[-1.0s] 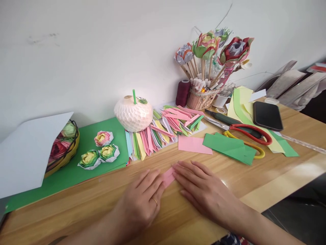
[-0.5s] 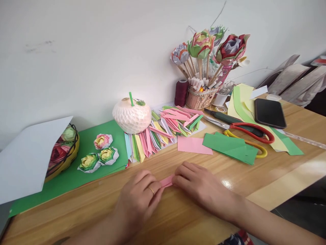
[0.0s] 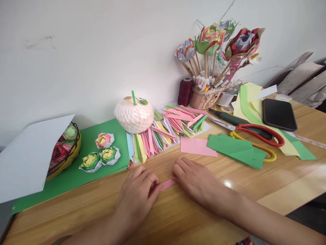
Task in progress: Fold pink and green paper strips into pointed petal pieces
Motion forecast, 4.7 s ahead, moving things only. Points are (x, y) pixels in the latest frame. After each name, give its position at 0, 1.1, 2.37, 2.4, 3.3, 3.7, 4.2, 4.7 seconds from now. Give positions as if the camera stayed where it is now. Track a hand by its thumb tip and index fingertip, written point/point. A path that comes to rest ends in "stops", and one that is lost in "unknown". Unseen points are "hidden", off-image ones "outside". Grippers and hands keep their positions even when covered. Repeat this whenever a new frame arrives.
narrow folded pink paper petal: (168, 184) (171, 181) (172, 188) (171, 186) (163, 132) stops
pink paper rectangle: (198, 146) (198, 146) (198, 146) (198, 146) (191, 147) (184, 164) (169, 194) (167, 188)
left hand: (159, 181)/(156, 189) (158, 187)/(161, 189) (152, 193)/(157, 195) (153, 192)/(155, 195) (139, 168)/(145, 167) (149, 184)/(158, 185) (169, 218)/(163, 199) (155, 198)/(163, 199)
right hand: (176, 175)/(178, 180) (186, 168)/(179, 170) (189, 188)/(190, 195) (189, 187)/(191, 194) (182, 145)/(177, 143) (190, 176)/(183, 169) (174, 214)/(169, 199) (177, 196)/(176, 195)

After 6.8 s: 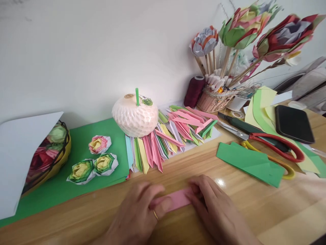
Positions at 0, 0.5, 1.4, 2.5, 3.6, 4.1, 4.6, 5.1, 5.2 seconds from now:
pink paper rectangle: (174, 200) (173, 201) (172, 204) (168, 210) (170, 199) (170, 196) (167, 193) stops
left hand: (158, 201)/(167, 200) (170, 207)/(181, 199) (153, 231)/(159, 214) (138, 226)/(153, 213) (156, 217)/(163, 217) outside/(164, 235) outside/(164, 240) (165, 233)/(167, 228) (165, 232)/(166, 227)
right hand: (191, 187)/(189, 188) outside/(180, 210) outside/(170, 217) (197, 219)/(189, 220) (178, 223)/(173, 229) (174, 211)/(178, 216) (175, 205)/(178, 207) (176, 203)/(181, 205) (175, 201)/(179, 203)

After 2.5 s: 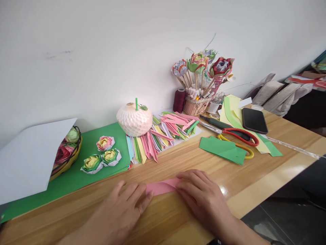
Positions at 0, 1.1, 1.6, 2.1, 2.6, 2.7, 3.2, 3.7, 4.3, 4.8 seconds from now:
pink paper rectangle: (163, 186) (164, 177) (164, 175) (162, 175) (162, 176) (161, 175) (159, 173) (166, 170) (172, 193) (173, 193)
left hand: (140, 204)/(151, 194) (153, 188)/(159, 192) (158, 203)/(160, 202) (156, 206)/(160, 206) (160, 198)/(162, 200) (161, 200)/(162, 200) (161, 196)/(161, 200) (157, 190)/(156, 193) (154, 186)/(158, 184) (152, 185)/(155, 180)
right hand: (183, 185)/(177, 188) (170, 192)/(167, 198) (168, 188)/(171, 192) (169, 186)/(171, 187) (169, 185)/(173, 185) (169, 184)/(172, 183) (166, 178)/(169, 181) (172, 191)/(166, 190) (166, 177)/(167, 183) (164, 168)/(164, 172)

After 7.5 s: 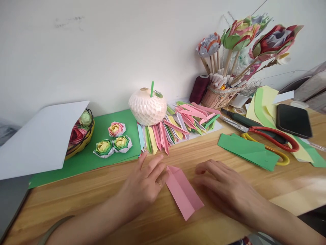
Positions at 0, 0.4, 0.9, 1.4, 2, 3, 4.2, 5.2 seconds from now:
pink paper rectangle: (183, 192) (181, 173) (178, 169) (177, 167) (177, 168) (182, 189) (183, 186) (176, 168)
left hand: (163, 177)/(171, 171) (168, 186)/(176, 184) (169, 188)/(172, 187) (170, 186)/(169, 193) (171, 187)/(174, 183) (167, 180)/(172, 176) (162, 179)/(169, 175) (169, 178)/(167, 180)
right hand: (205, 182)/(193, 187) (191, 187)/(186, 190) (183, 181)/(182, 188) (184, 174)/(186, 181) (187, 175)/(184, 179) (179, 166)/(178, 171) (204, 182)/(196, 186) (192, 172)/(188, 173)

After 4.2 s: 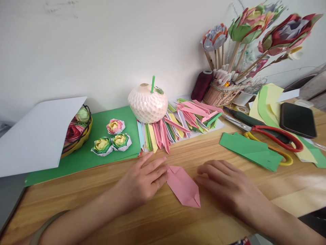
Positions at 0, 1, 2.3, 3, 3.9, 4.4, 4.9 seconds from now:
pink paper rectangle: (183, 186) (176, 168) stops
left hand: (162, 179)/(169, 175) (169, 177)/(168, 179) (168, 172)/(170, 177) (165, 169)/(167, 174) (165, 168)/(171, 172) (170, 179)/(176, 173) (153, 180)/(168, 178)
right hand: (206, 183)/(197, 186) (193, 172)/(189, 173) (190, 165)/(189, 168) (188, 161)/(189, 166) (194, 164)/(184, 166) (199, 173)/(180, 169) (208, 175)/(188, 169)

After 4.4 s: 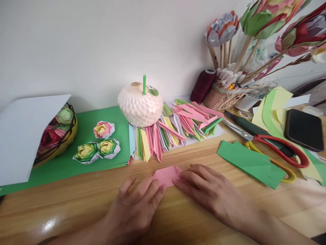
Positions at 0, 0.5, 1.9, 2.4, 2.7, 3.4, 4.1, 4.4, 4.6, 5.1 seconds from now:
left hand: (158, 194)/(167, 187) (139, 194)/(157, 192) (157, 185)/(160, 184) (159, 188)/(157, 189) (157, 182)/(158, 187) (156, 176)/(156, 183) (153, 174)/(157, 175) (159, 190)/(170, 182) (156, 192)/(169, 181) (153, 193)/(166, 181)
right hand: (191, 190)/(171, 183) (200, 192)/(179, 183) (183, 186)/(175, 185) (183, 180)/(181, 185) (181, 180)/(179, 184) (180, 174)/(182, 183) (181, 177)/(171, 174) (180, 182)/(171, 177) (189, 190)/(172, 177) (198, 197)/(177, 181)

